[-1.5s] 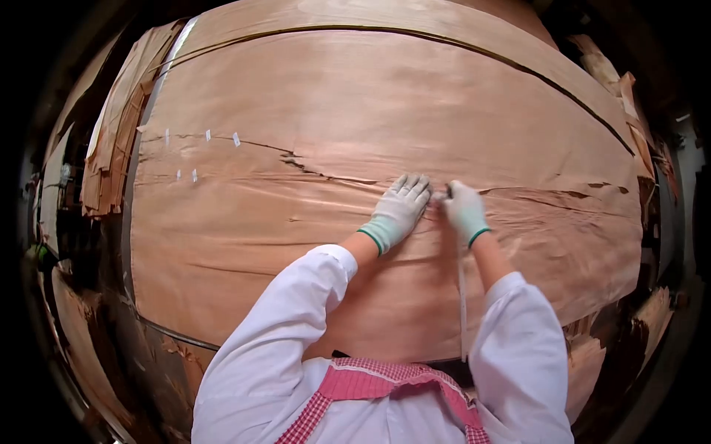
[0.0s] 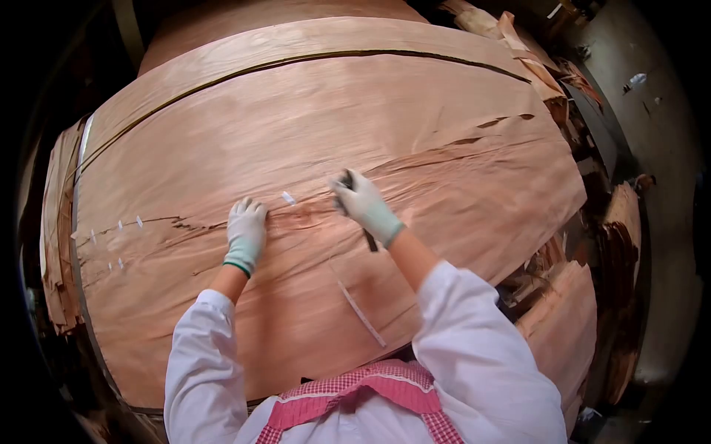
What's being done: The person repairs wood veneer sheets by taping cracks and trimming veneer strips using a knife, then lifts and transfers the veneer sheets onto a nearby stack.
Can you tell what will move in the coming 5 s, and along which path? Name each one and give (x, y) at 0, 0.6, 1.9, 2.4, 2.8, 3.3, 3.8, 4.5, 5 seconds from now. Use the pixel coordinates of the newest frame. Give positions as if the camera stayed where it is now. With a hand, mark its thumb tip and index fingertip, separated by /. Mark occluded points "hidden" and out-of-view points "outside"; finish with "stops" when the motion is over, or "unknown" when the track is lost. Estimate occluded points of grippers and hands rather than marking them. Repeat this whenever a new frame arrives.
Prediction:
dark knife: (360, 216) (387, 169) (491, 158) (479, 147) (523, 166) (524, 136) (515, 129) (535, 127) (547, 139)
white tape strip: (353, 302) (371, 268) (466, 195) (460, 200) (501, 182) (514, 159) (505, 156) (524, 141) (533, 142)
left hand: (261, 219)/(264, 205) (375, 180)/(378, 162) (465, 143)/(463, 136) (469, 151)/(471, 139) (495, 132)/(493, 123) (501, 130)/(497, 122) (502, 123)/(500, 117) (517, 118)/(516, 110) (520, 119)/(518, 113)
right hand: (331, 182)/(336, 187) (380, 170)/(386, 169) (478, 136)/(478, 141) (471, 145)/(473, 150) (515, 147)/(515, 149) (513, 119)/(513, 123) (503, 114)/(502, 118) (524, 111)/(524, 115) (539, 124)/(538, 126)

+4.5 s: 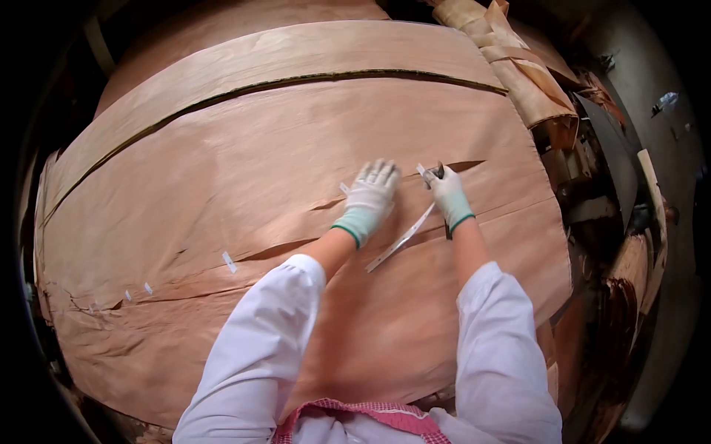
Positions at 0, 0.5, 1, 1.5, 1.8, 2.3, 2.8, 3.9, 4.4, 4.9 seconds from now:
dark knife: (444, 203) (450, 244) (327, 191) (365, 265) (459, 285) outside outside outside outside hidden
white tape strip: (405, 235) (409, 249) (330, 252) (345, 283) hidden hidden hidden hidden hidden hidden
left hand: (388, 190)/(394, 169) (402, 190)/(403, 174) (303, 220)/(299, 211) (329, 219)/(327, 200) (313, 277)/(308, 250) (324, 418)/(331, 407) (338, 398)/(346, 386) (337, 401)/(345, 390) (338, 400)/(346, 389) (628, 382)/(644, 362)
right hand: (421, 169)/(423, 175) (438, 206)/(438, 209) (306, 201)/(316, 200) (343, 227)/(348, 234) (461, 243)/(455, 236) outside outside outside outside (527, 432)/(520, 428)

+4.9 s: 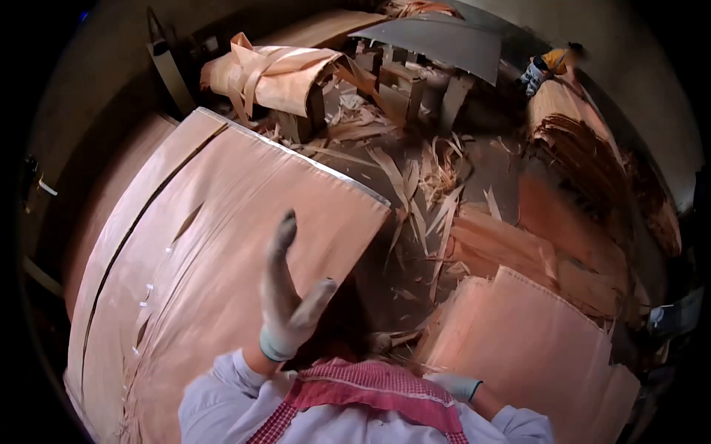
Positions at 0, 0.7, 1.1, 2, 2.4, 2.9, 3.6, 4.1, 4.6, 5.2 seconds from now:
dark knife: hidden hidden hidden (388, 40) (364, 27) (350, 38) (300, 27) (313, 18) (331, 32) (355, 135)
long veneer strip: (267, 72) (267, 72) (267, 72) (267, 72) (267, 72) (276, 75) (278, 53) (265, 57) (320, 104) (413, 219)
left hand: (328, 280)/(293, 231) (403, 34)/(407, 39) (411, 73)/(409, 75) (423, 25)/(422, 28) (391, 16)/(390, 18) (279, 48)/(279, 52) (285, 21)/(285, 21) (288, 36)/(284, 36) (392, 61)/(392, 67) (509, 172)/(503, 184)
right hand: (422, 388)/(417, 385) (485, 227)/(479, 234) (477, 152)/(473, 156) (391, 40)/(391, 43) (365, 27)/(364, 32) (347, 37)/(347, 40) (296, 23)/(291, 27) (307, 13)/(305, 14) (318, 25)/(326, 28) (354, 141)/(353, 143)

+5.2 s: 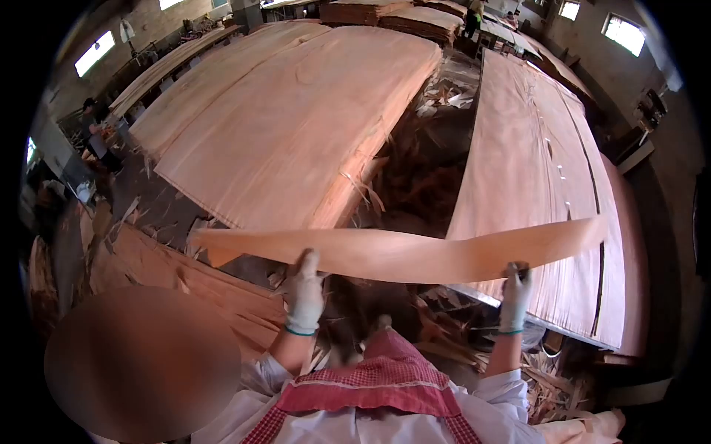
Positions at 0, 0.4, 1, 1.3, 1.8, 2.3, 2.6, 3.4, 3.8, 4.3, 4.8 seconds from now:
dark knife: (513, 277) (492, 226) (498, 134) (490, 109) (506, 81) (513, 77) (529, 74) (516, 67) (522, 37) (526, 73) (533, 82)
long veneer strip: (405, 258) (427, 170) (449, 103) (456, 79) (483, 64) (506, 65) (545, 64) (529, 100) stops
left hand: (311, 251)/(319, 245) (362, 141)/(366, 143) (417, 81)/(417, 82) (426, 54)/(426, 55) (456, 45)/(455, 46) (497, 40)/(496, 42) (527, 37)/(529, 38) (532, 81)/(530, 82) (525, 35)/(528, 37) (531, 68)/(532, 70) (533, 81)/(535, 82)
right hand: (512, 263)/(511, 265) (498, 202)/(496, 207) (508, 123)/(505, 127) (498, 101)/(498, 104) (514, 77)/(515, 80) (524, 76)/(523, 77) (539, 71)/(538, 72) (524, 71)/(523, 73) (527, 31)/(526, 31) (529, 75)/(526, 75) (531, 81)/(531, 83)

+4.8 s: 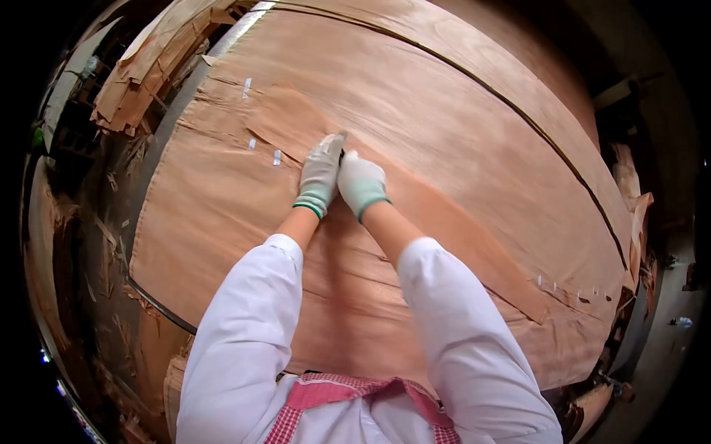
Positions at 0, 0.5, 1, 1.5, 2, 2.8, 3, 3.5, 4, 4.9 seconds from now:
dark knife: (343, 151) (509, 272) (405, 178) (511, 238) (514, 282) (454, 404) (469, 408) (516, 419) (460, 383) (372, 240)
white tape strip: hidden hidden hidden hidden hidden hidden hidden (501, 417) (439, 370) (354, 205)
long veneer strip: (405, 202) (405, 202) (405, 202) (423, 210) (443, 234) (245, 226) (125, 288) hidden hidden hidden
left hand: (339, 152)/(343, 138) (358, 161)/(350, 137) (359, 169)/(347, 138) (369, 170)/(363, 156) (365, 180)/(358, 179) (133, 297)/(138, 294) (193, 384)/(195, 385) (369, 416)/(365, 415) (419, 345)/(423, 332) (360, 152)/(359, 145)
right hand: (347, 164)/(351, 167) (508, 272)/(510, 269) (414, 185)/(420, 185) (501, 244)/(508, 236) (516, 290)/(523, 287) (448, 410)/(447, 400) (438, 438)/(432, 430) (503, 418)/(501, 421) (448, 380)/(446, 374) (356, 239)/(354, 247)

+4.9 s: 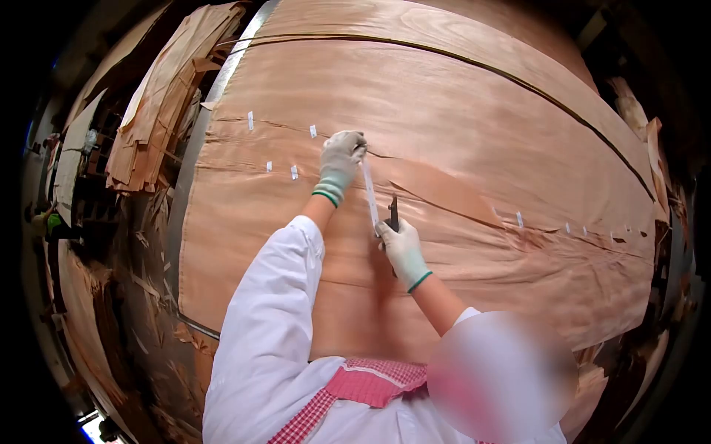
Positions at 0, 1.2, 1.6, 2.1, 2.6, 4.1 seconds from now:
large wood veneer sheet: (439, 205) (439, 205) (439, 205) (439, 205) (461, 210) (474, 222)
dark knife: (394, 222) (485, 207) (513, 220) (533, 357) (519, 376) (507, 408)
white tape strip: (370, 194) (474, 209) (499, 231) (500, 227) (500, 227) hidden
left hand: (364, 148)/(361, 142) (467, 210)/(475, 193) (493, 224)/(507, 212) (305, 273)/(301, 256) (391, 381)/(398, 356) (351, 372)/(358, 369)
right hand: (379, 224)/(380, 232) (477, 206)/(479, 213) (503, 224)/(510, 217) (534, 347)/(525, 349) (533, 362)/(528, 363) (525, 387)/(518, 398)

